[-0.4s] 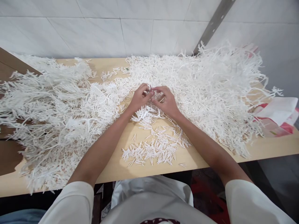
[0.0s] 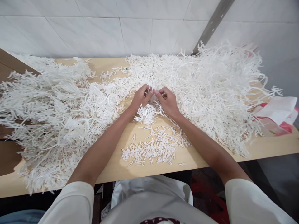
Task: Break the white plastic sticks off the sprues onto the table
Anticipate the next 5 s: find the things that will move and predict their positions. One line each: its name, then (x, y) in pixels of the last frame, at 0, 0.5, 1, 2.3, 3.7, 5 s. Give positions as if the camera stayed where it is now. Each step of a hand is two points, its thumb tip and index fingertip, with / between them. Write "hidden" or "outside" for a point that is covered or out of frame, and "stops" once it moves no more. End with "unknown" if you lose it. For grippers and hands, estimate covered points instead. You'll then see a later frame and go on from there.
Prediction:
white plastic sprue with sticks: (148, 107) (146, 106) (147, 108) (147, 108) (144, 106) (141, 104)
left hand: (155, 91)/(151, 93) (151, 87)/(147, 90) (154, 90)/(149, 93) (149, 86)/(146, 91) (146, 86)/(143, 91) (142, 81)/(139, 89)
right hand: (155, 91)/(157, 96) (159, 91)/(158, 91) (156, 93)/(156, 100) (159, 95)/(156, 96) (152, 103)/(155, 107) (152, 105)/(156, 110)

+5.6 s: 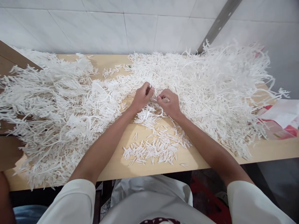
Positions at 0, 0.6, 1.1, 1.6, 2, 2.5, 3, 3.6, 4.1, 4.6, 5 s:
white plastic sprue with sticks: (149, 108) (148, 107) (148, 108) (146, 104) (146, 102) (154, 91) (157, 86) (160, 79) (165, 84) (172, 91) (164, 96)
left hand: (154, 88)/(149, 92) (151, 84)/(147, 89) (152, 88)/(148, 92) (151, 82)/(145, 87) (152, 83)/(147, 84) (158, 76)/(157, 60) (157, 70)/(157, 74) (158, 79)/(155, 63) (158, 78)/(155, 73) (166, 96)/(164, 96) (162, 90)/(161, 93)
right hand: (157, 96)/(160, 102) (162, 95)/(159, 97) (155, 97)/(158, 104) (160, 93)/(157, 94) (164, 88)/(159, 89) (157, 96)/(157, 89) (170, 96)/(162, 88) (155, 105)/(151, 95) (173, 95)/(178, 81) (173, 91)/(181, 83) (170, 92)/(171, 90)

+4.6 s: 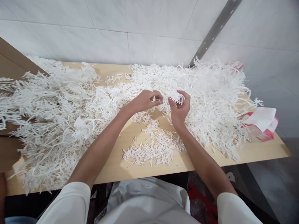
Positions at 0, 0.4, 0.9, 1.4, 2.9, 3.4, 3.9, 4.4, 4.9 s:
white plastic sprue with sticks: (168, 98) (161, 102) (162, 106) (161, 106) (160, 104) (155, 107) (157, 108) (153, 103) (155, 106)
left hand: (163, 102)/(161, 102) (160, 97)/(159, 100) (166, 102)/(157, 103) (165, 100)/(160, 102) (157, 100)/(154, 99) (161, 102)/(158, 102) (160, 106)/(157, 106) (156, 97)/(154, 98) (159, 101)/(157, 101)
right hand: (169, 98)/(176, 92) (167, 99)/(167, 97) (172, 98)/(171, 101) (170, 98)/(169, 102) (164, 109)/(169, 116) (165, 99)/(165, 102) (164, 105)/(168, 113) (170, 100)/(171, 105) (160, 104)/(157, 102)

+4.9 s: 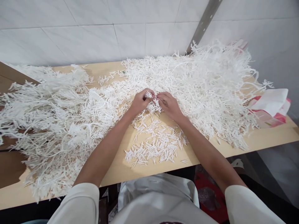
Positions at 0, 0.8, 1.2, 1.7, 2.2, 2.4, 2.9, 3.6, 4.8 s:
left hand: (156, 97)/(154, 96) (152, 94)/(151, 95) (156, 99)/(155, 97) (157, 100)/(151, 101) (157, 100)/(152, 102) (155, 98)/(151, 100) (155, 92)/(153, 95) (158, 95)/(155, 96) (158, 102)/(158, 91)
right hand: (157, 99)/(154, 98) (155, 106)/(157, 110) (155, 100)/(154, 99) (158, 104)/(162, 109) (158, 105)/(160, 109) (157, 112)/(161, 115) (156, 99)/(154, 99) (155, 101)/(158, 107) (158, 97)/(158, 98)

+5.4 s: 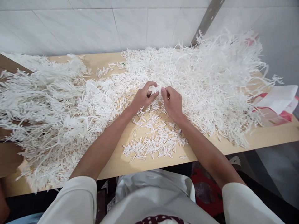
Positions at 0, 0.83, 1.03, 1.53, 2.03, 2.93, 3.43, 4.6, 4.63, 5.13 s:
left hand: (159, 93)/(157, 89) (157, 90)/(156, 81) (157, 93)/(158, 84) (159, 95)/(155, 92) (154, 94)/(155, 89) (153, 92)/(154, 90) (155, 91)/(156, 90) (156, 94)/(158, 89) (157, 94)/(158, 89) (157, 91)/(155, 96)
right hand: (162, 88)/(164, 98) (161, 89)/(159, 86) (158, 91)/(157, 90) (165, 88)/(161, 92) (161, 89)/(161, 97) (158, 90)/(158, 90) (161, 90)/(162, 90) (156, 91)/(157, 93) (156, 91)/(157, 94) (162, 89)/(164, 96)

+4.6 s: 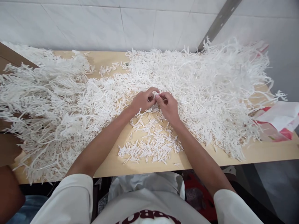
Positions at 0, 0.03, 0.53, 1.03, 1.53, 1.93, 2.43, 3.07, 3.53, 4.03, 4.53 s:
left hand: (157, 99)/(158, 93) (157, 99)/(159, 93) (158, 96)/(155, 100) (157, 94)/(153, 97) (157, 97)/(156, 94) (159, 98)/(159, 94) (158, 96)/(158, 96) (157, 95)/(157, 96) (157, 100)/(156, 99) (158, 102)/(156, 100) (157, 99)/(155, 97)
right hand: (157, 96)/(157, 98) (157, 96)/(157, 98) (162, 95)/(163, 102) (166, 94)/(164, 101) (158, 95)/(158, 92) (161, 93)/(162, 94) (158, 96)/(160, 94) (158, 96)/(160, 93) (160, 101)/(161, 99) (159, 102)/(164, 104) (159, 100)/(161, 102)

